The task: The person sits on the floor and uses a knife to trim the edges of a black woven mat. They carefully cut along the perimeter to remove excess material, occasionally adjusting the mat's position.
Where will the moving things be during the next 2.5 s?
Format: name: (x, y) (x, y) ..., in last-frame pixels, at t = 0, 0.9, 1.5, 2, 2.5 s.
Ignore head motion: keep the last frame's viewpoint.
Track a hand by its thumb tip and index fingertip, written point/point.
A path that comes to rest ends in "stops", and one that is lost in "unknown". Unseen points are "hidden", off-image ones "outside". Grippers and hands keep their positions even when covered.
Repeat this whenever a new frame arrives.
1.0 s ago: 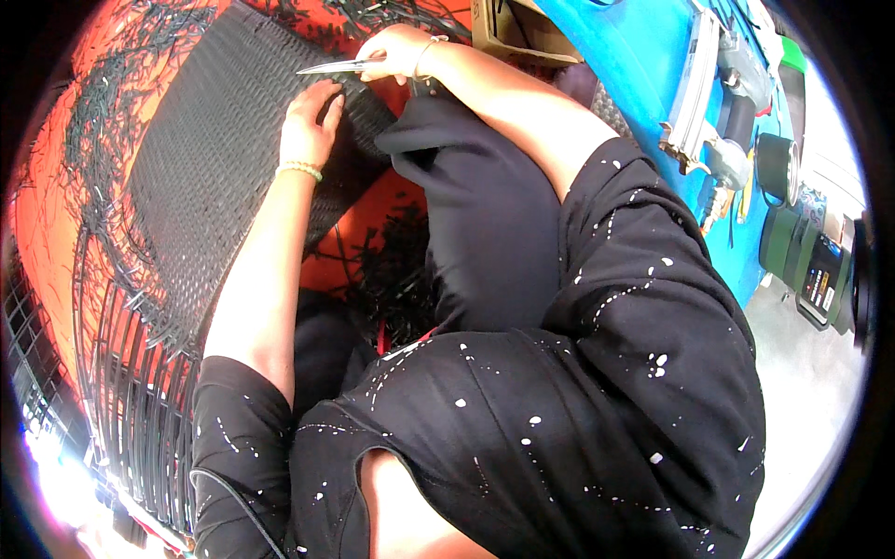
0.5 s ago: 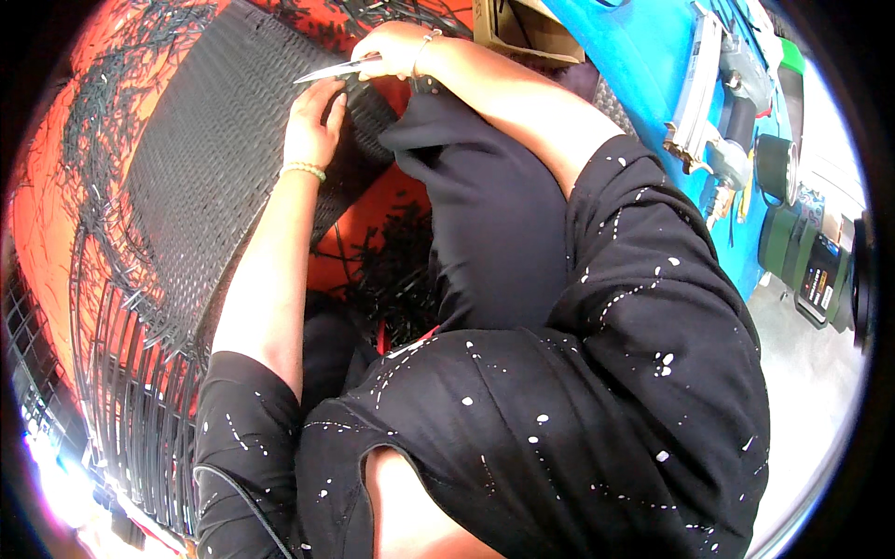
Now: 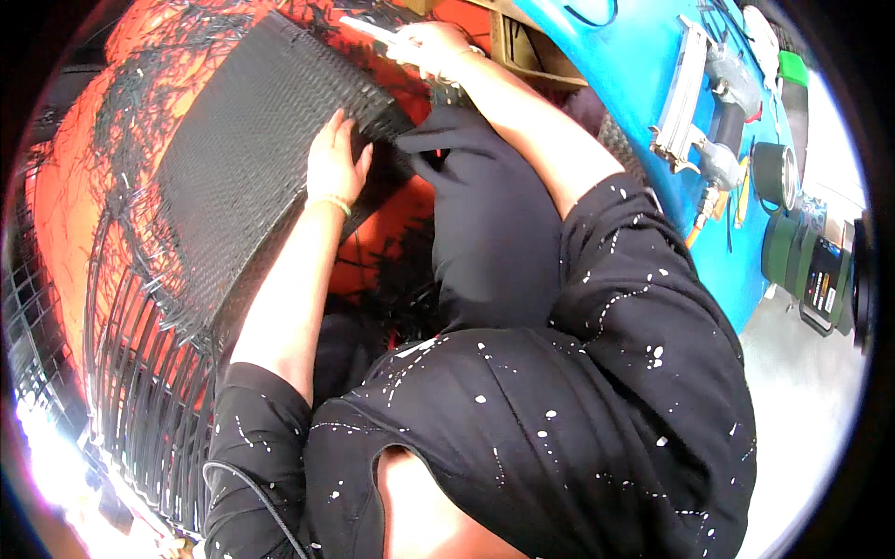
pointed steel knife: (380, 34) (283, 221) (262, 230) outside outside
long black plastic weaving strip: hidden hidden (204, 443) (322, 541) hidden
left hand: (370, 147)/(355, 117) (289, 164)/(279, 172) (199, 518)/(208, 522) (313, 552)/(309, 546) (271, 528)/(268, 523)
right hand: (389, 59)/(397, 53) (289, 255)/(304, 265) (271, 268)/(290, 253) outside/(265, 554) outside

